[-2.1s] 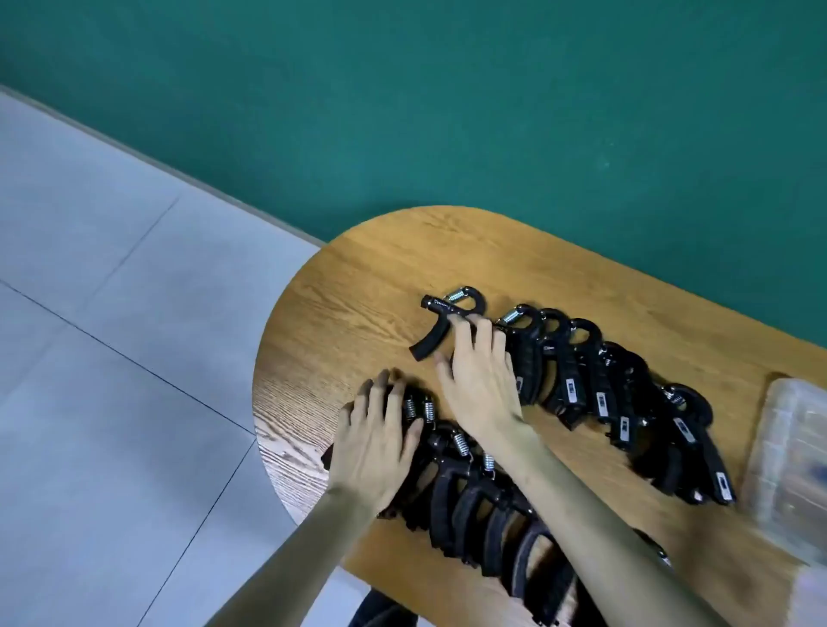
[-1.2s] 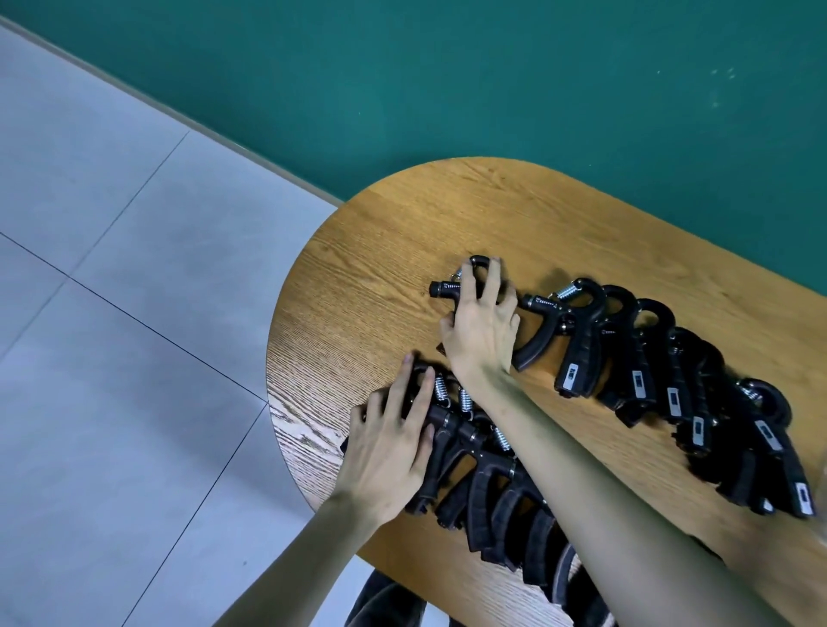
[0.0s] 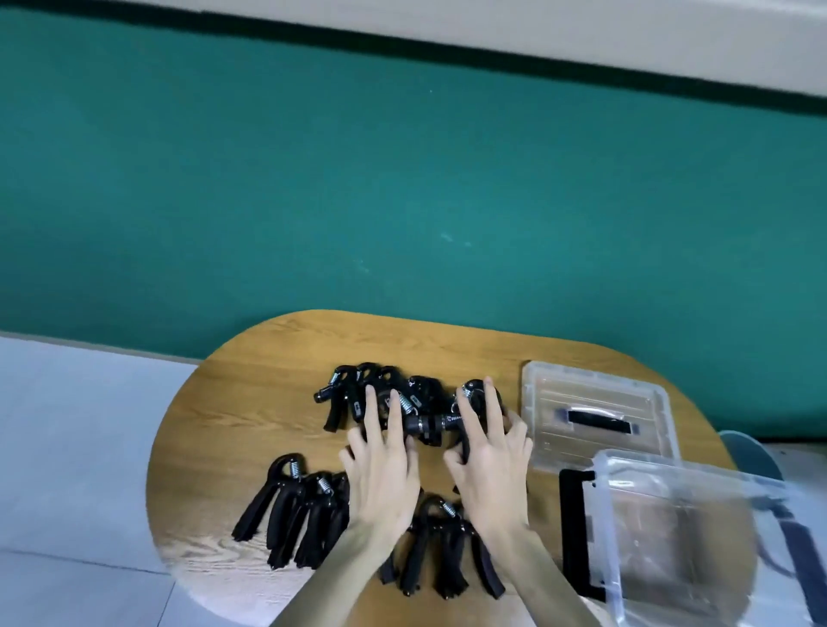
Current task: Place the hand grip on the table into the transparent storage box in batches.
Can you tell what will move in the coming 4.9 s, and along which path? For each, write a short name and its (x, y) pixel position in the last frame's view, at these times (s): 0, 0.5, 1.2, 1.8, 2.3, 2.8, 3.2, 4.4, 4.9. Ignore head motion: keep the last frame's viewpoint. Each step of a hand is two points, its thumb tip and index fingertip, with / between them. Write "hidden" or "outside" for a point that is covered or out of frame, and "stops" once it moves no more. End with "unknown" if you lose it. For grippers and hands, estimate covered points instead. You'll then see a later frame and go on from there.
black hand grip: (478, 437) (738, 515) (717, 552) (672, 545) (669, 538) stops
black hand grip: (385, 440) (642, 498) (649, 537) (612, 533) (620, 533) stops
black hand grip: (340, 393) (340, 393) (340, 393) (340, 393) (340, 393) (340, 393) (340, 393) (343, 399) (366, 416)
black hand grip: (274, 493) (274, 493) (274, 493) (274, 493) (274, 493) (274, 493) (274, 493) (279, 501) (284, 479)
left hand: (407, 439)/(387, 391) (664, 528)/(637, 456) (666, 560)/(644, 498) (609, 557)/(614, 486) (694, 531)/(681, 500) (565, 470)/(551, 428) (364, 444)/(361, 407) (292, 502)/(279, 457) (298, 476)/(280, 432)
right hand: (460, 460)/(461, 395) (705, 540)/(721, 468) (702, 562)/(697, 510) (676, 562)/(659, 508) (702, 537)/(697, 501) (592, 482)/(594, 427) (408, 438)/(412, 398) (337, 414)/(329, 376) (359, 439)/(350, 391)

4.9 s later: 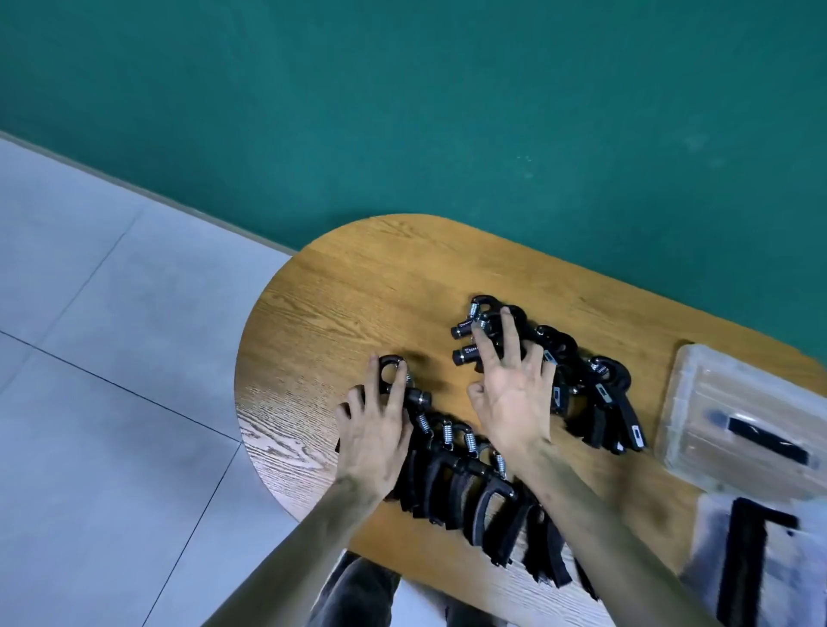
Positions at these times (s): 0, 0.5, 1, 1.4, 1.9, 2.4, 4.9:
black hand grip: (504, 367) (757, 444) outside outside outside outside hidden
black hand grip: (385, 408) (604, 418) outside (826, 599) (742, 569) (728, 564) hidden
black hand grip: (488, 323) (488, 323) (488, 323) (488, 323) (488, 323) (488, 323) (491, 340)
left hand: (406, 414)/(394, 358) (645, 431)/(640, 358) outside outside (790, 598)/(782, 535) (762, 594)/(771, 529) (423, 447)/(410, 389)
right hand: (484, 391)/(484, 329) (724, 487)/(745, 401) outside outside outside (818, 613)/outside (484, 351)/(472, 302)

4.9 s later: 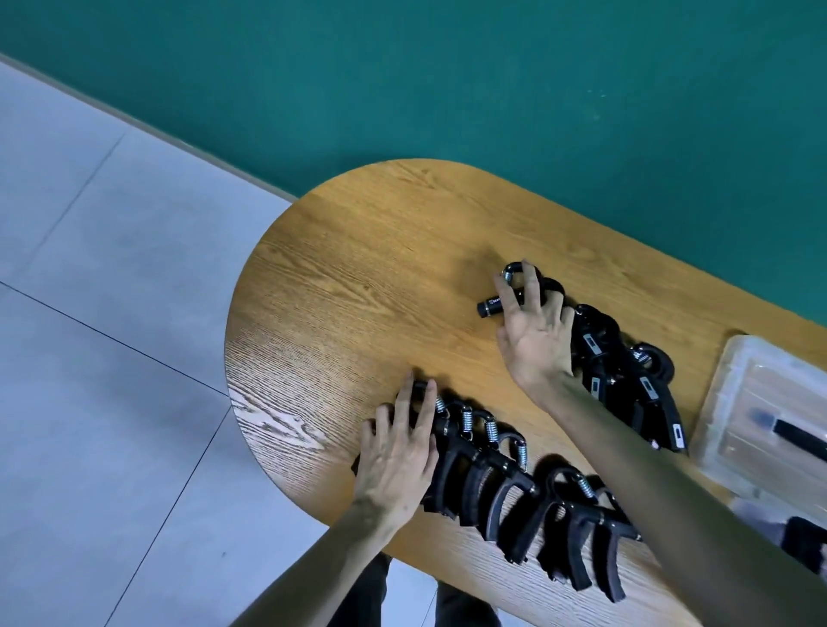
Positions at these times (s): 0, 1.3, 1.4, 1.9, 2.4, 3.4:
black hand grip: (527, 318) outside outside outside outside outside
black hand grip: (406, 433) outside outside outside (798, 593) outside
left hand: (440, 436)/(430, 372) outside outside outside outside outside
right hand: (517, 330)/(508, 273) outside outside outside outside outside

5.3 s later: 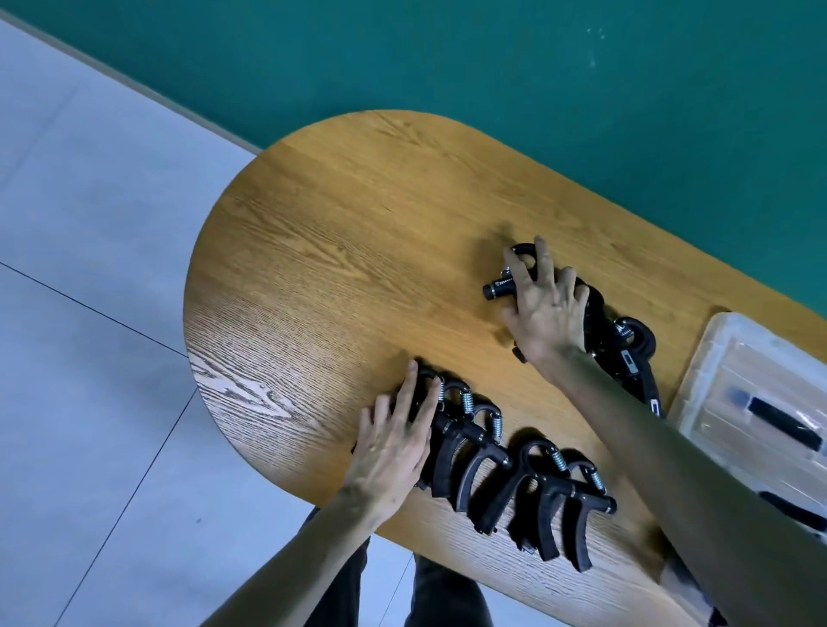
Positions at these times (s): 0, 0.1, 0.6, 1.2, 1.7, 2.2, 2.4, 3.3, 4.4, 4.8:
black hand grip: (532, 299) (535, 306) (632, 421) outside outside outside outside outside stops
black hand grip: (407, 420) (408, 420) (497, 432) outside outside (794, 591) (776, 579) (822, 603) stops
black hand grip: (558, 321) (558, 321) (558, 321) (558, 321) (558, 321) (558, 321) (558, 321) (558, 321) (558, 321) (599, 348)
black hand grip: (448, 436) (448, 436) (448, 436) (448, 436) (448, 436) (448, 436) (448, 436) (448, 436) (448, 436) (485, 442)
left hand: (425, 439)/(434, 377) (425, 440)/(426, 371) (529, 437)/(527, 378) outside outside (808, 607)/outside (783, 596)/(811, 544) outside unknown
right hand: (505, 307)/(510, 251) (517, 318)/(523, 252) (630, 447)/(638, 374) outside outside outside outside outside (539, 343)/(560, 295) unknown

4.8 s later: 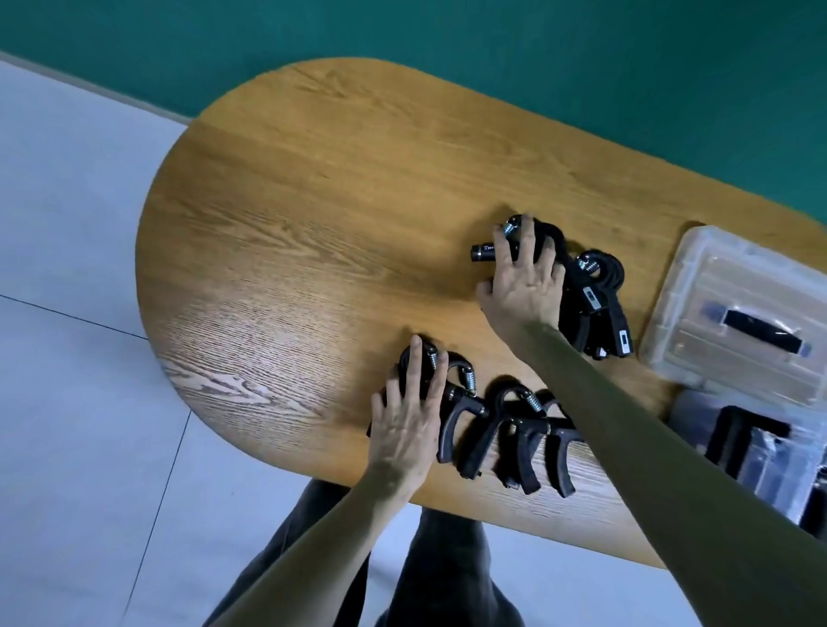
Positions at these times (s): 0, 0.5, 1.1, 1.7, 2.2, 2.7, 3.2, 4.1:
black hand grip: (558, 290) (619, 326) (719, 385) outside outside outside stops
black hand grip: (443, 397) (496, 403) (589, 413) outside (808, 514) (759, 479) (791, 494) (791, 494)

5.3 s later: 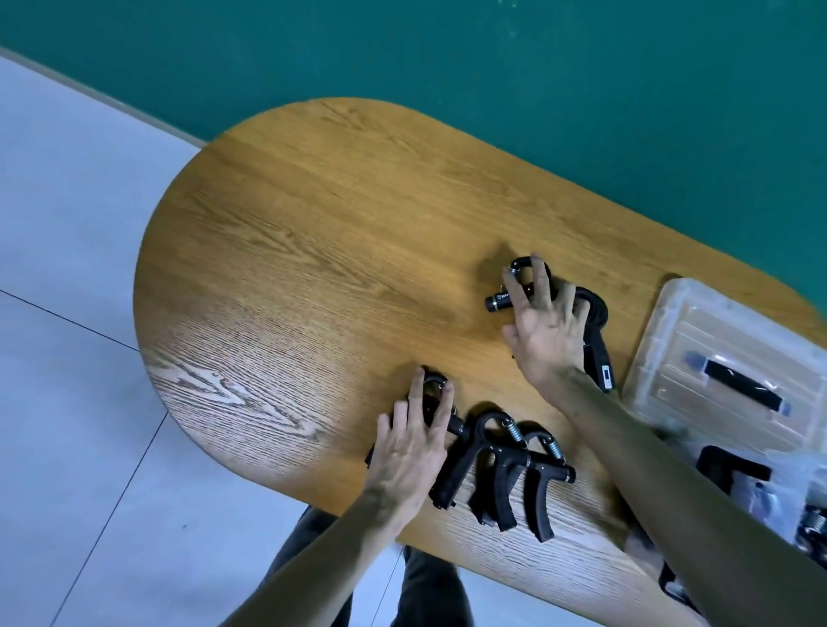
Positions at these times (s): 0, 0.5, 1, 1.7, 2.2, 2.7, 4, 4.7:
black hand grip: (534, 312) (615, 405) outside outside outside outside stops
black hand grip: (421, 421) (461, 450) (706, 619) outside (796, 556) (800, 547) stops
left hand: (444, 445)/(445, 375) (488, 446)/(486, 379) (731, 603)/(758, 519) outside (812, 566)/outside outside unknown
right hand: (512, 325)/(516, 268) (588, 440)/(599, 356) outside outside outside outside unknown

